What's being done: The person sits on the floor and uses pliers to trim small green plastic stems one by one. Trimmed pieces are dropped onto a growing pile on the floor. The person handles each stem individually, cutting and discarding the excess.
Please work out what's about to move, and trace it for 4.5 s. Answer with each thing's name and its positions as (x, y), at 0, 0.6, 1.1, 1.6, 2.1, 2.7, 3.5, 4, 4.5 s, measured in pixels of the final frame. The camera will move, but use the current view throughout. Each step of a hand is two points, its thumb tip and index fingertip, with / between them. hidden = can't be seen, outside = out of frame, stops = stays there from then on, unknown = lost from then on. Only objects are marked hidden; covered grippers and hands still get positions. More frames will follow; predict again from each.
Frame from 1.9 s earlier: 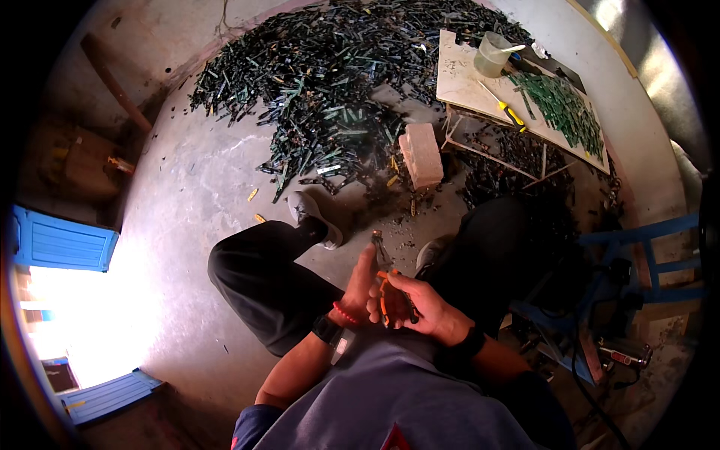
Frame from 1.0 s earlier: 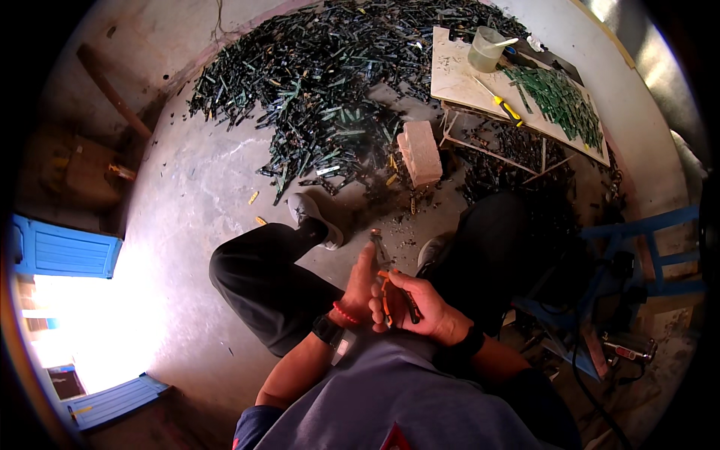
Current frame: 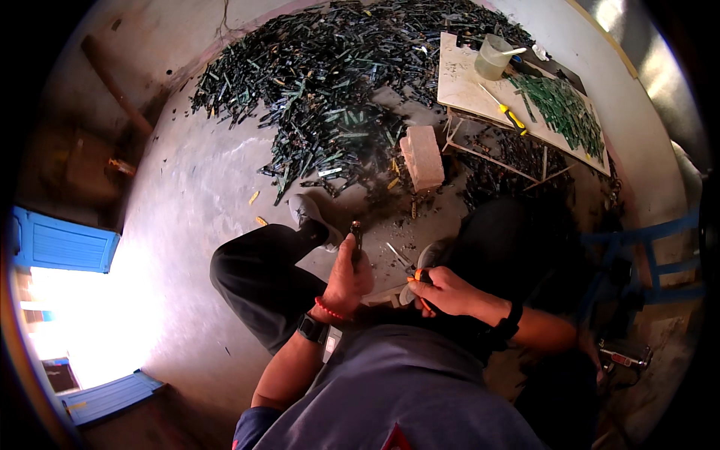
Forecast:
orange-handled needle-nose pliers: (415, 272) (386, 277) (383, 278) (383, 277) (395, 281) (418, 273) (413, 253) stops
small dark green plastic strip: (356, 241) (366, 247) (370, 249) (370, 250) (373, 254) (368, 255) (374, 255) stops
left hand: (350, 236)/(356, 271) (361, 241)/(383, 272) (362, 249)/(382, 284) (358, 251)/(364, 291) (366, 243)/(378, 283) (359, 251)/(363, 284) (367, 251)/(371, 283) (375, 259)/(373, 284) (374, 256)/(376, 286)
right hand: (411, 285)/(416, 299) (388, 278)/(379, 300) (388, 277)/(371, 301) (391, 277)/(369, 299) (398, 284)/(390, 305) (419, 287)/(432, 289) (437, 263)/(433, 250) (438, 262)/(436, 252) (426, 255)/(428, 252)

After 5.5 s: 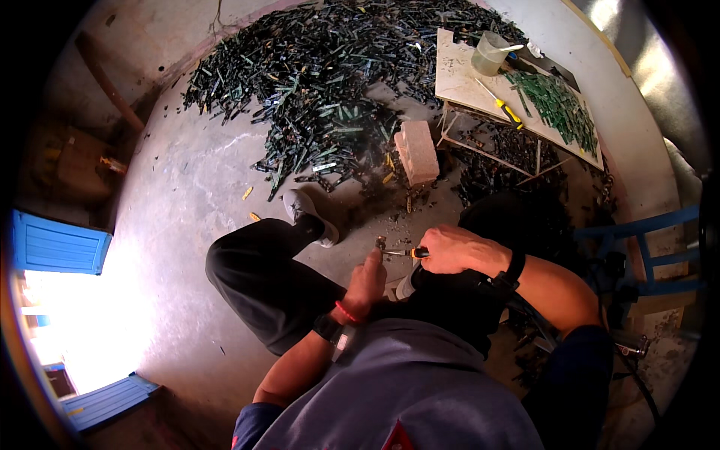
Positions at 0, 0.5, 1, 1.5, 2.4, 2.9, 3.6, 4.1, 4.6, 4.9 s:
orange-handled needle-nose pliers: (417, 252) (422, 246) (419, 247) (415, 247) (410, 250) (413, 257) (389, 265) (400, 265) (399, 272) (391, 273)
small dark green plastic strip: (380, 250) (381, 249) (379, 249) (379, 249) (376, 250) (376, 250) (361, 242) (371, 241) (372, 250) (373, 250)
left hand: (379, 254)/(377, 279) (378, 250)/(374, 280) (377, 251)/(371, 279) (378, 251)/(374, 280) (377, 252)/(373, 281) (376, 255)/(372, 280) (354, 237)/(355, 268) (363, 238)/(366, 270) stops
right hand: (432, 257)/(438, 259) (440, 253)/(441, 248) (441, 253)/(439, 251) (436, 253)/(434, 244) (426, 257)/(436, 256) (418, 271)/(437, 274) (386, 272)/(387, 291) (401, 270)/(393, 286) (402, 277)/(393, 296) (395, 273)/(378, 290)

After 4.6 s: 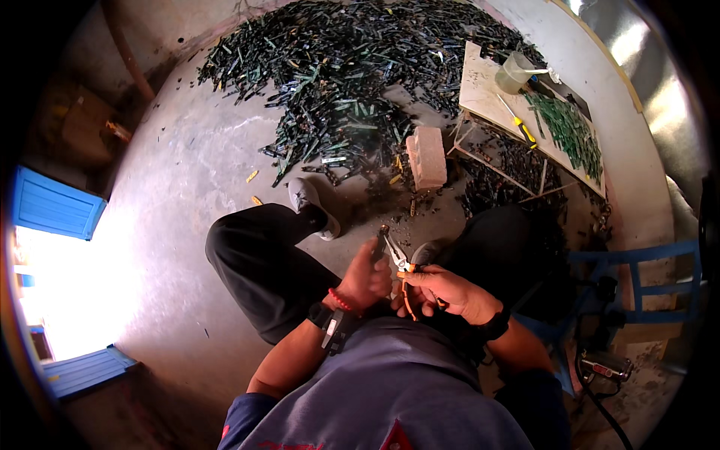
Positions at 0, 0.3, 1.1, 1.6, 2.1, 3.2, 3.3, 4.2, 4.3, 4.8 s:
orange-handled needle-nose pliers: (406, 269) (399, 269) (392, 265) (398, 267) (412, 270) (410, 272) (410, 271) (414, 260) stops
left hand: (375, 238)/(376, 268) (374, 236)/(378, 266) (370, 237)/(400, 275) (371, 238)/(391, 276) (379, 249)/(375, 279) stops
right hand: (408, 274)/(397, 292) (403, 270)/(383, 284) (395, 264)/(381, 284) (397, 272)/(389, 290) (415, 280)/(425, 281) (409, 284)/(405, 297) (410, 284)/(410, 297) (418, 274)/(437, 280) (420, 272)/(439, 279) (425, 269)/(444, 277)

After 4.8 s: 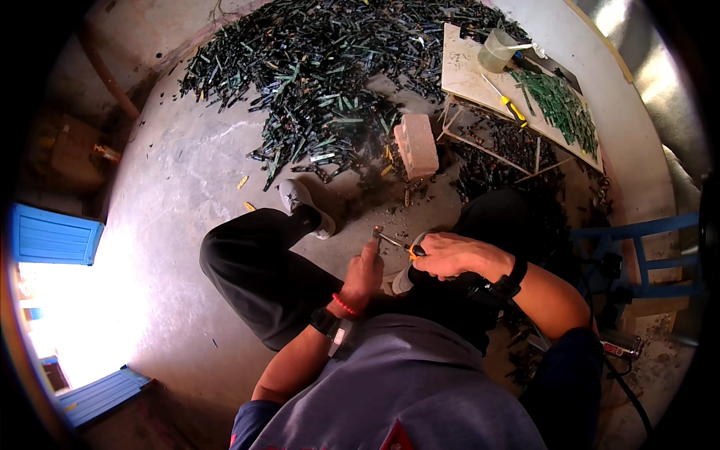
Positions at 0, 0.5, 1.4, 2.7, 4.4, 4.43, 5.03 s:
small dark green plastic strip: (377, 241) (379, 242) (380, 240) (364, 216) (356, 241) (357, 242) (356, 236)
left hand: (376, 245)/(370, 272) (378, 245)/(372, 272) (382, 254)/(375, 266) (355, 219)/(359, 261) (348, 239)/(356, 274) stops
right hand: (421, 263)/(441, 269) (425, 259)/(440, 264) (412, 273)/(420, 282) (407, 253)/(408, 258) (405, 273)/(421, 277) (405, 272)/(421, 275) (403, 265)/(419, 267)

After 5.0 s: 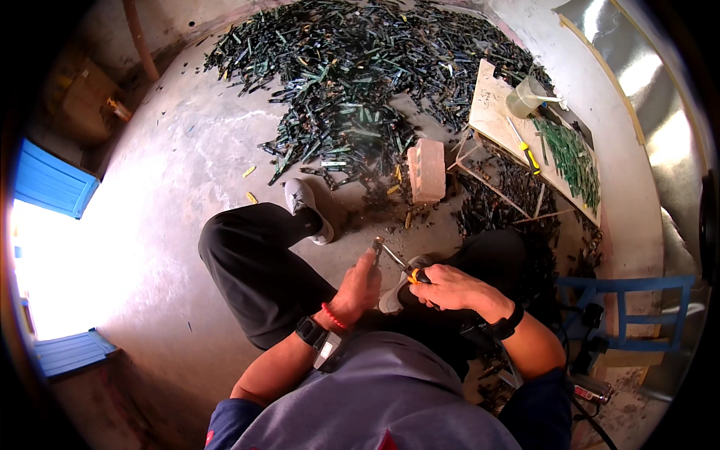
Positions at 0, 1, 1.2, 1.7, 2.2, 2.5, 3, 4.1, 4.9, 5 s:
orange-handled needle-nose pliers: (413, 274) (398, 280) (396, 279) (384, 278) (384, 277) (384, 277) (387, 281) stops
left hand: (368, 251)/(367, 285) (369, 254)/(366, 282) (369, 252)/(366, 285) (364, 251)/(374, 282) (362, 247)/(373, 280) (363, 247)/(366, 278) (365, 249)/(365, 282) (363, 253)/(362, 280) (370, 272)/(367, 267) (369, 274)/(368, 264)
right hand: (415, 289)/(427, 294) (403, 290)/(393, 307) (400, 286)/(386, 305) (390, 284)/(372, 301) (388, 283)/(376, 299) (387, 283)/(379, 301) (390, 289)/(377, 306) (390, 287)/(382, 305) stops

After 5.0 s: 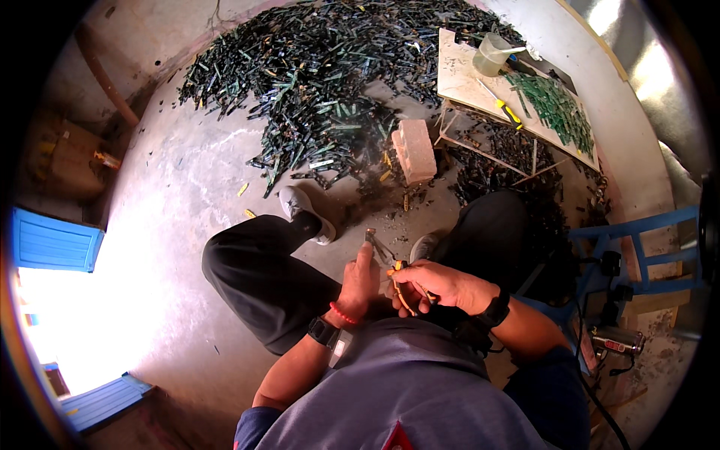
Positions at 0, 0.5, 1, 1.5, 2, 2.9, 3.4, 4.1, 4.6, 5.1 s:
orange-handled needle-nose pliers: (395, 267) (398, 265) (400, 267) (399, 268) (411, 248) (427, 235) (423, 252) (417, 244) (409, 243) (405, 243)
left hand: (375, 265)/(373, 255) (369, 242)/(371, 279) (377, 266)/(376, 257) (372, 247)/(376, 273) (366, 239)/(366, 271) (362, 234)/(363, 269) (363, 242)/(366, 276) (365, 242)/(370, 272) stops
right hand: (396, 276)/(393, 294) (399, 276)/(402, 295) (399, 276)/(401, 293) (393, 274)/(393, 291) (422, 258)/(422, 248) (416, 251)/(418, 252) (424, 266)/(435, 256) (430, 256)/(434, 245) (426, 250)/(430, 243) (425, 251)/(428, 243)

